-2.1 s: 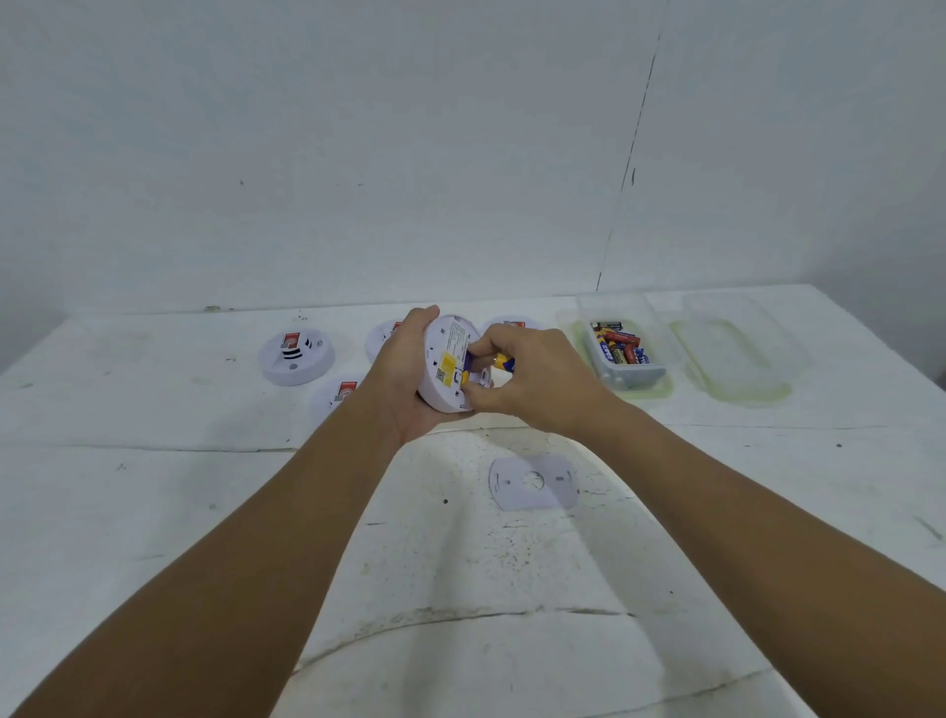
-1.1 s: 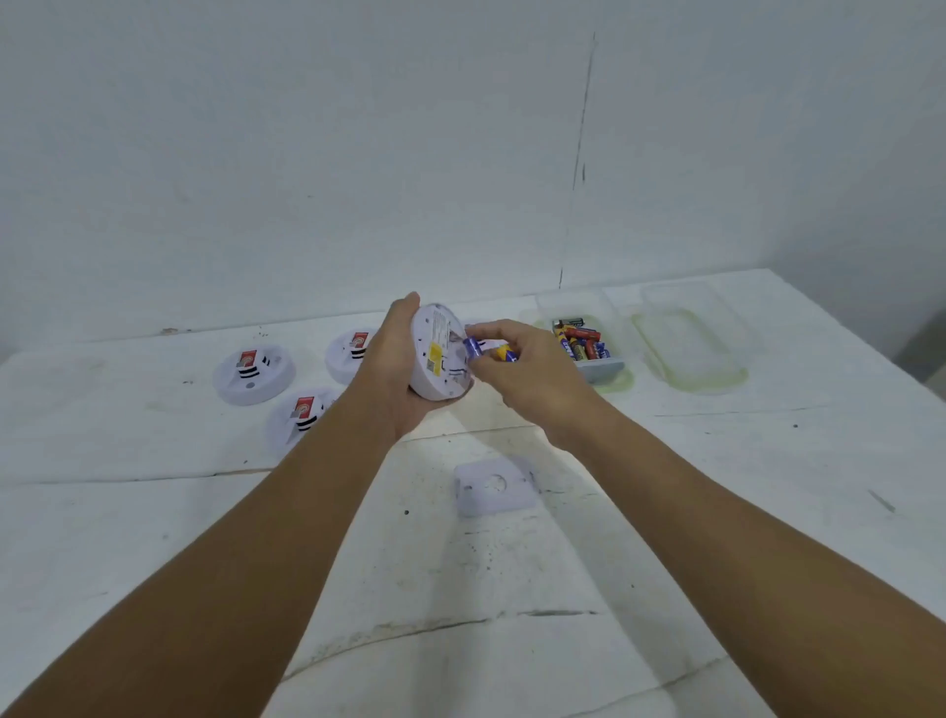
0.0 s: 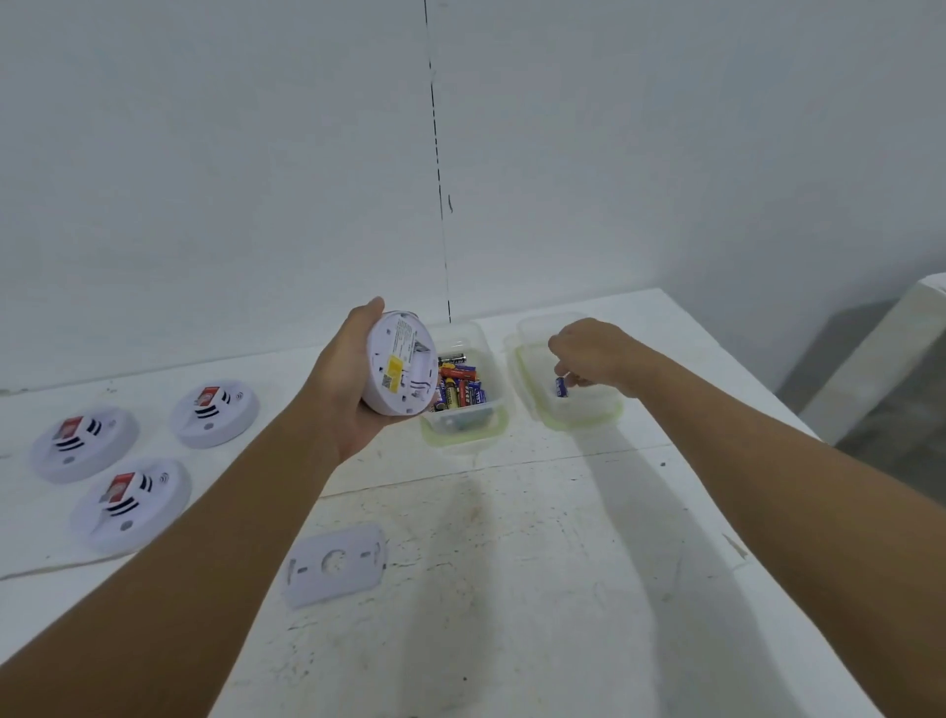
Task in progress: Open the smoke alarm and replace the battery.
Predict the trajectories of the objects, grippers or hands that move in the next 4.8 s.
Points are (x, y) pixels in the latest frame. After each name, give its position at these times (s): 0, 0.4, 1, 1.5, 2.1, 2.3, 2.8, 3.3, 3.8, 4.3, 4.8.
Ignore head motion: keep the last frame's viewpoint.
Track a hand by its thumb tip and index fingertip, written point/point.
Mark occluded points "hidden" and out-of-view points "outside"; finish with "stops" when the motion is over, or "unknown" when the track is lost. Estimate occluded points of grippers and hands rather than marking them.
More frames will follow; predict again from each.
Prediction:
white round smoke alarm: (399, 364) (371, 371) (349, 391) (323, 403) (280, 451) (266, 471) (276, 476) (309, 466) (331, 456) (310, 459) (291, 457)
blue and yellow AA battery: hidden hidden (435, 391) (416, 337) (311, 446) (297, 462) (307, 469) (334, 463) (355, 454) (339, 454) (321, 453)
left hand: (383, 308)/(415, 326) (354, 316)/(388, 332) (327, 338)/(360, 355) (297, 351)/(336, 362) (245, 398)/(298, 405) (227, 416)/(284, 423) (234, 420)/(292, 424) (267, 407)/(321, 408) (286, 396)/(344, 395) (267, 397)/(330, 397) (249, 397)/(312, 398)
right hand: (566, 349)/(566, 370) (564, 332)/(561, 350) (443, 401)/(440, 396) (402, 354)/(421, 323) (306, 470)/(307, 420) (293, 475)/(294, 436) (306, 465)/(311, 435) (332, 455)/(334, 429) (345, 449)/(357, 417) (339, 454)/(348, 421) (324, 454)/(329, 415)

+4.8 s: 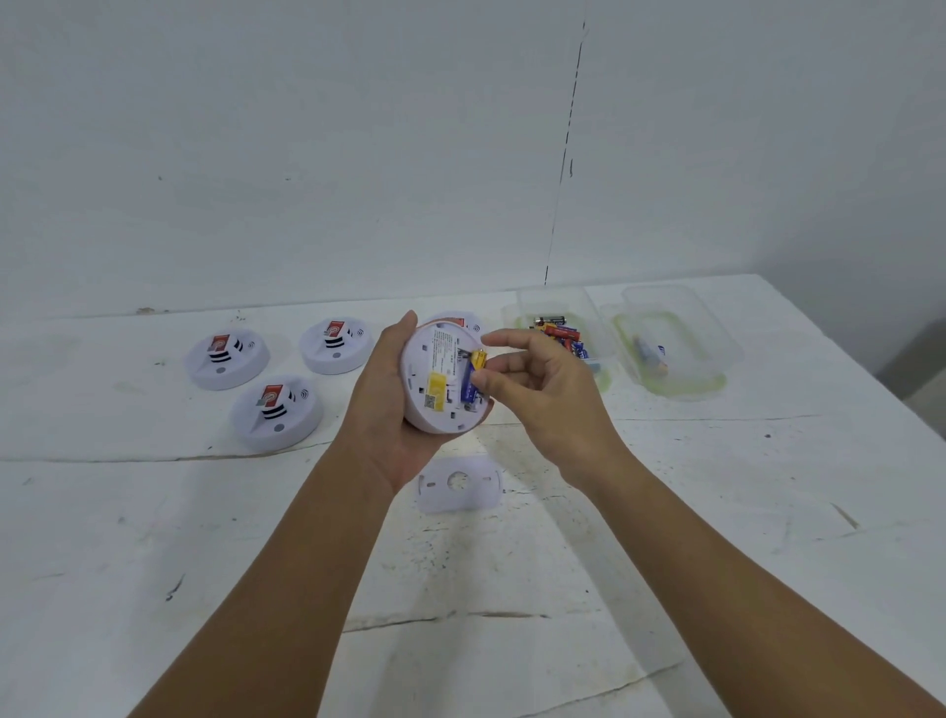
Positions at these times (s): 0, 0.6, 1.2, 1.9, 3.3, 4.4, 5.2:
white round smoke alarm: (443, 378) (441, 377) (447, 374) (475, 342) (466, 342) (427, 406) (427, 384)
blue and yellow AA battery: (473, 376) (470, 379) (476, 376) (492, 349) (482, 347) (454, 391) (460, 370)
blue and yellow AA battery: hidden hidden hidden hidden (537, 301) (453, 411) (452, 389)
left hand: (415, 319)/(464, 327) (418, 321)/(471, 333) (426, 319)/(477, 330) (461, 291)/(489, 306) (453, 291)/(479, 306) (393, 350)/(441, 357) (395, 326)/(455, 339)
right hand: (477, 377)/(482, 343) (474, 380)/(476, 358) (476, 387)/(480, 360) (564, 331)/(550, 329) (537, 305)/(534, 296) (449, 433)/(455, 411) (456, 416)/(455, 383)

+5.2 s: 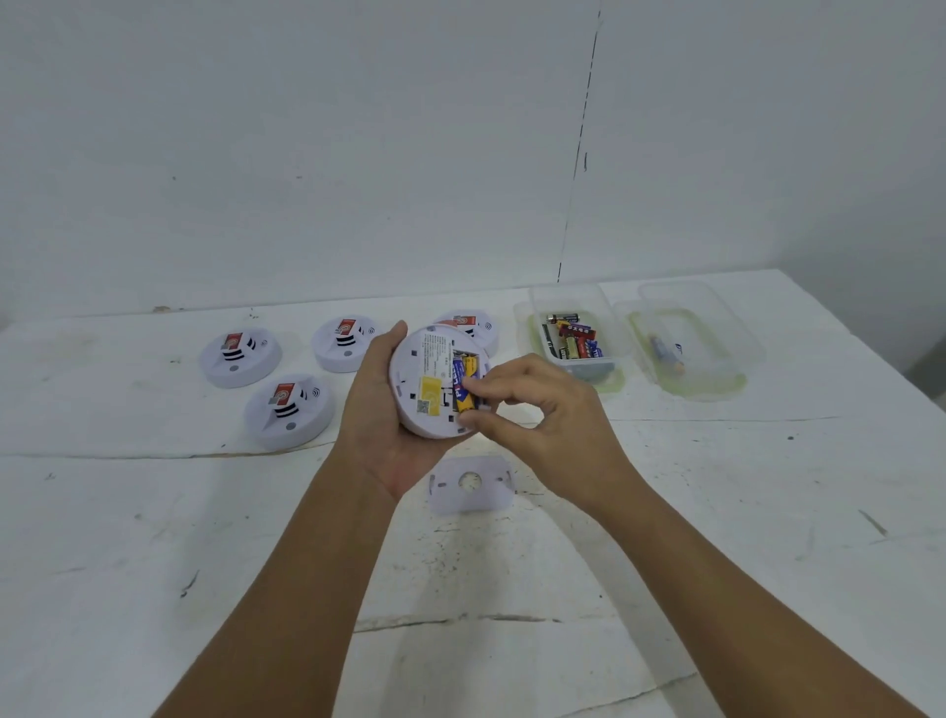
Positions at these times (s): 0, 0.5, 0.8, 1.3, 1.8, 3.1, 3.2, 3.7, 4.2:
white round smoke alarm: (438, 383) (443, 372) (443, 367) (445, 368) (450, 371) (407, 389) (397, 394) (389, 402) (427, 412)
white plastic mounting plate: (470, 483) (470, 483) (470, 483) (470, 483) (470, 483) (470, 483) (470, 483) (478, 462) (439, 399)
blue and yellow AA battery: (471, 370) (483, 370) (483, 372) (482, 358) (485, 359) (433, 391) (422, 396) (414, 403) hidden
blue and yellow AA battery: (463, 389) (467, 376) (468, 370) (469, 371) (471, 373) (422, 390) (411, 395) (405, 402) hidden
left hand: (406, 325)/(466, 338) (412, 319)/(471, 328) (414, 312)/(466, 316) (418, 311)/(468, 316) (425, 314)/(473, 321) (380, 336)/(422, 339) (372, 341)/(408, 347) (362, 354)/(402, 355) (407, 352)/(457, 366)
right hand: (467, 417)/(466, 383) (469, 403)/(463, 365) (467, 399)/(470, 358) (479, 396)/(471, 364) (484, 392)/(473, 367) (447, 413)/(478, 406) (449, 462)/(459, 439) (487, 490)/(452, 440) (440, 430)/(428, 375)

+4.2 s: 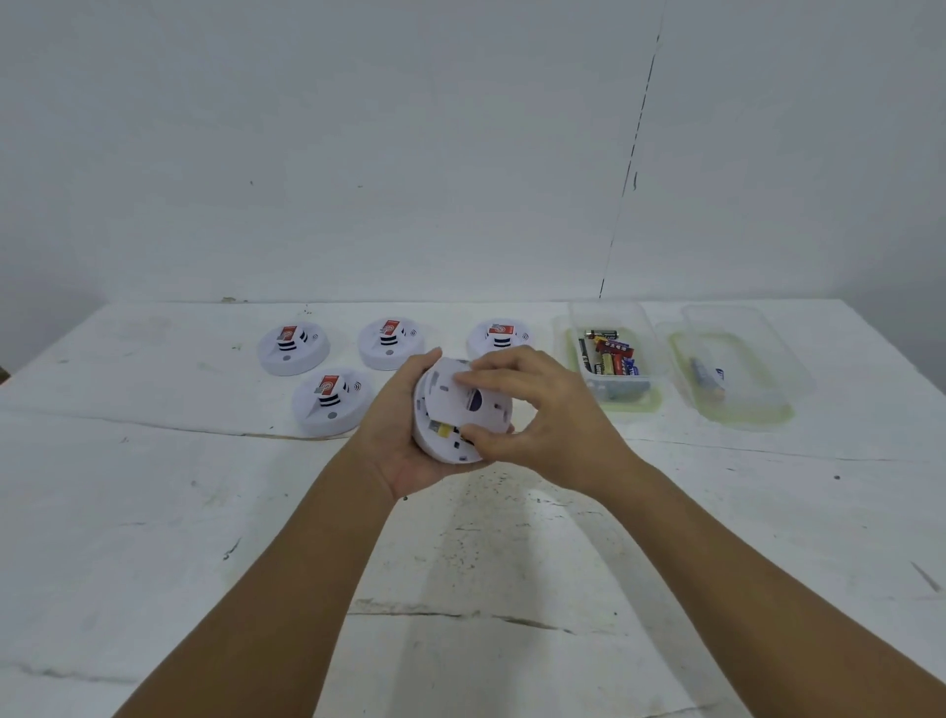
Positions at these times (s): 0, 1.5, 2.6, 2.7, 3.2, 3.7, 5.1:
white round smoke alarm: (458, 413) (455, 410) (443, 403) (444, 404) (446, 402) (447, 388) (477, 418)
white plastic mounting plate: (470, 401) (461, 402) (450, 398) (451, 399) (454, 397) hidden hidden
left hand: (444, 354)/(490, 371) (437, 354)/(482, 375) (429, 347)/(464, 365) (430, 351)/(465, 369) (429, 345)/(464, 364) (434, 334)/(458, 351) (445, 419)/(449, 400)
right hand: (469, 430)/(462, 377) (463, 434)/(451, 392) (443, 426)/(452, 359) (439, 425)/(451, 361) (441, 415)/(458, 364) (462, 378)/(447, 361) (481, 452)/(503, 367)

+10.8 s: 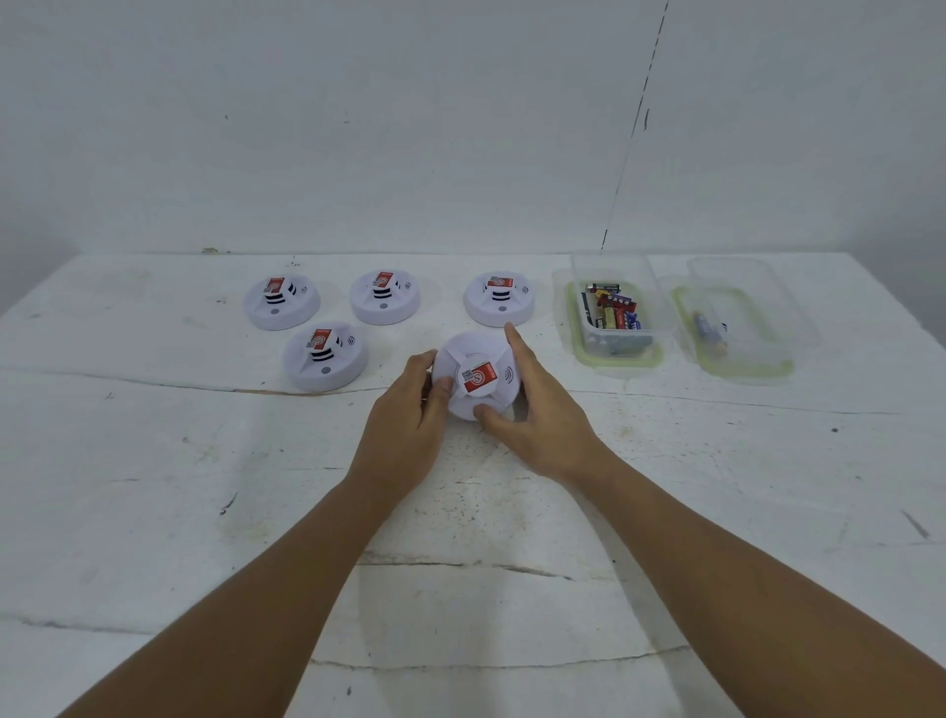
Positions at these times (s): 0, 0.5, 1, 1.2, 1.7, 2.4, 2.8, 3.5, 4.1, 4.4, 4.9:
right hand: (473, 408)/(506, 322) (473, 409)/(508, 323) (473, 409)/(508, 323) (470, 409)/(507, 321) (487, 396)/(508, 319) (487, 397)/(511, 319) (495, 388)/(512, 321) stops

